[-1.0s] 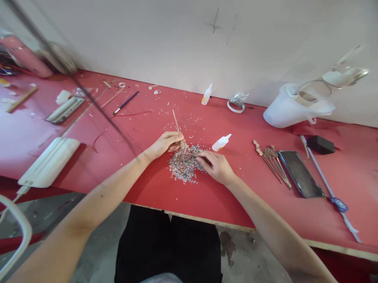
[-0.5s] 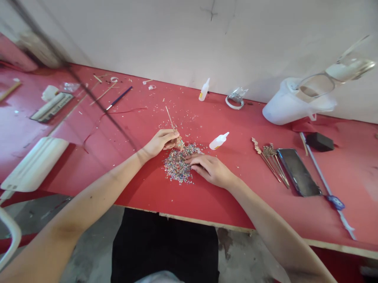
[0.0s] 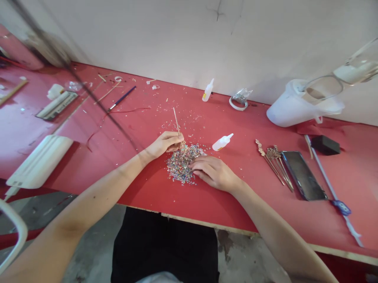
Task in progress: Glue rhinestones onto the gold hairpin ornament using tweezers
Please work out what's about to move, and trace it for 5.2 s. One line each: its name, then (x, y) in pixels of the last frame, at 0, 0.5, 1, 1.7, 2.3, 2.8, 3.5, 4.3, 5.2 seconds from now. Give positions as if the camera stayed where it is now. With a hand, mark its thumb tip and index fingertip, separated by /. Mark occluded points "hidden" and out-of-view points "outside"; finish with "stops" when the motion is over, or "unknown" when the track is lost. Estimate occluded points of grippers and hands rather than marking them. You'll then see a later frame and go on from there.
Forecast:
metal tweezers: (197, 166) (211, 156) (200, 161) (206, 156) (204, 157) (204, 157) (203, 157) (205, 156) (210, 159)
left hand: (185, 139)/(179, 148) (187, 145)/(179, 152) (184, 136)/(178, 145) (186, 139)/(179, 148) (186, 139)/(181, 149) (184, 135)/(181, 144) (184, 136)/(180, 144) (185, 136)/(180, 145) (191, 145)/(189, 153)
right hand: (197, 171)/(193, 170) (207, 156)/(204, 155) (197, 162)/(198, 163) (203, 158)/(198, 155) (200, 159)/(197, 157) (200, 158)/(198, 158) (198, 158)/(196, 157) (201, 156)/(199, 156) (207, 162)/(204, 159)

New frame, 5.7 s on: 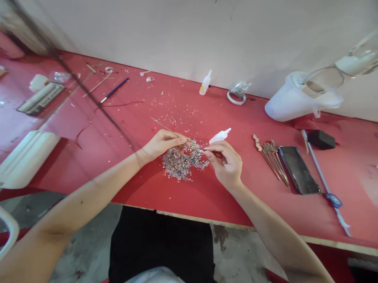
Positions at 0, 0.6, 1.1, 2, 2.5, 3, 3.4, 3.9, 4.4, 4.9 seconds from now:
gold hairpin with ornamental head: (173, 134) (175, 136) (176, 146) (180, 145) (189, 151) (181, 164) (186, 161) stops
left hand: (188, 140)/(185, 152) (190, 139)/(191, 148) (194, 150)/(197, 149) (191, 145)/(199, 145) (194, 147)/(205, 148) (198, 154)/(194, 151) (193, 149)/(193, 150) stops

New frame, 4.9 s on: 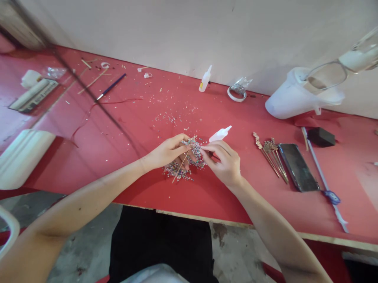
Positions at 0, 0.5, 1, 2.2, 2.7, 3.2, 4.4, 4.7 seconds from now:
gold hairpin with ornamental head: (184, 160) (183, 159) (181, 156) (177, 147) (175, 145) (174, 142) (168, 134) (168, 134)
metal tweezers: (208, 151) (208, 151) (206, 151) (205, 153) (203, 153) (200, 155) (195, 157) (195, 162)
left hand: (192, 146)/(192, 147) (191, 146)/(192, 147) (189, 144)/(189, 146) (184, 139)/(188, 142) (184, 138)/(184, 143) (181, 132)/(181, 136) (173, 123)/(173, 125) (172, 123)/(172, 125)
right hand: (204, 152)/(201, 151) (204, 152)/(201, 151) (202, 153)/(200, 151) (201, 154)/(199, 153) (198, 154)/(197, 154) (196, 156)/(195, 156) (192, 160)/(189, 157) (192, 165)/(189, 164)

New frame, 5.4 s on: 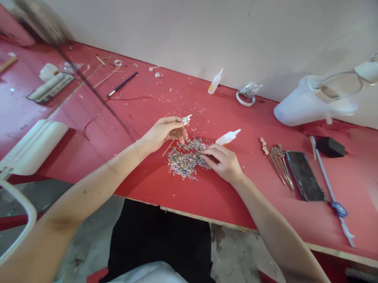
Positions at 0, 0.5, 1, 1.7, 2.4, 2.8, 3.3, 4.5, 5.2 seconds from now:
metal tweezers: (205, 155) (205, 154) (206, 151) (199, 148) stops
right hand: (204, 157)/(200, 155) (204, 156)/(201, 154) (203, 153)/(200, 151) (194, 147)/(191, 147) stops

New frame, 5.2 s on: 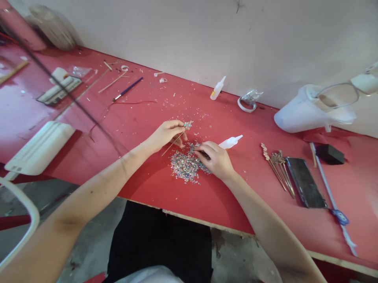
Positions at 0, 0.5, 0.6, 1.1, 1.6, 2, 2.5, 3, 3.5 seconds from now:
metal tweezers: (201, 153) (194, 157) (192, 156) (194, 156) (197, 157) (197, 157) (202, 159) (202, 157) (203, 155)
right hand: (197, 152)/(195, 152) (189, 157)/(187, 156) (188, 157)/(185, 156) (190, 156)/(186, 155) (192, 157)/(189, 155) (194, 157)/(190, 156) (199, 159)/(194, 159) (199, 159)/(195, 157) (199, 156)/(195, 155)

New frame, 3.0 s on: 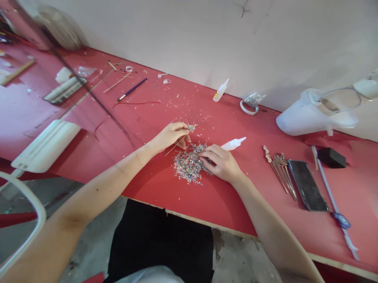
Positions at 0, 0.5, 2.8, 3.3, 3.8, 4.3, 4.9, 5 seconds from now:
gold hairpin with ornamental head: (180, 141) (181, 140) (182, 141) (183, 142) (185, 142) (189, 141) (190, 146) (191, 146)
metal tweezers: (206, 158) (207, 156) (210, 157) (208, 156) (216, 156) (223, 157) stops
left hand: (189, 133)/(189, 134) (189, 133)/(189, 134) (190, 130)/(188, 134) (191, 133)/(190, 136) (195, 135)/(192, 138) (196, 135)/(194, 138) (198, 144)/(200, 147) (198, 144)/(201, 147)
right hand: (203, 159)/(198, 158) (202, 157)/(198, 156) (175, 274)/(162, 267) (207, 156)/(204, 154) (214, 158)/(209, 153) (218, 159)/(216, 157) (221, 161)/(218, 160) (221, 161)/(218, 160)

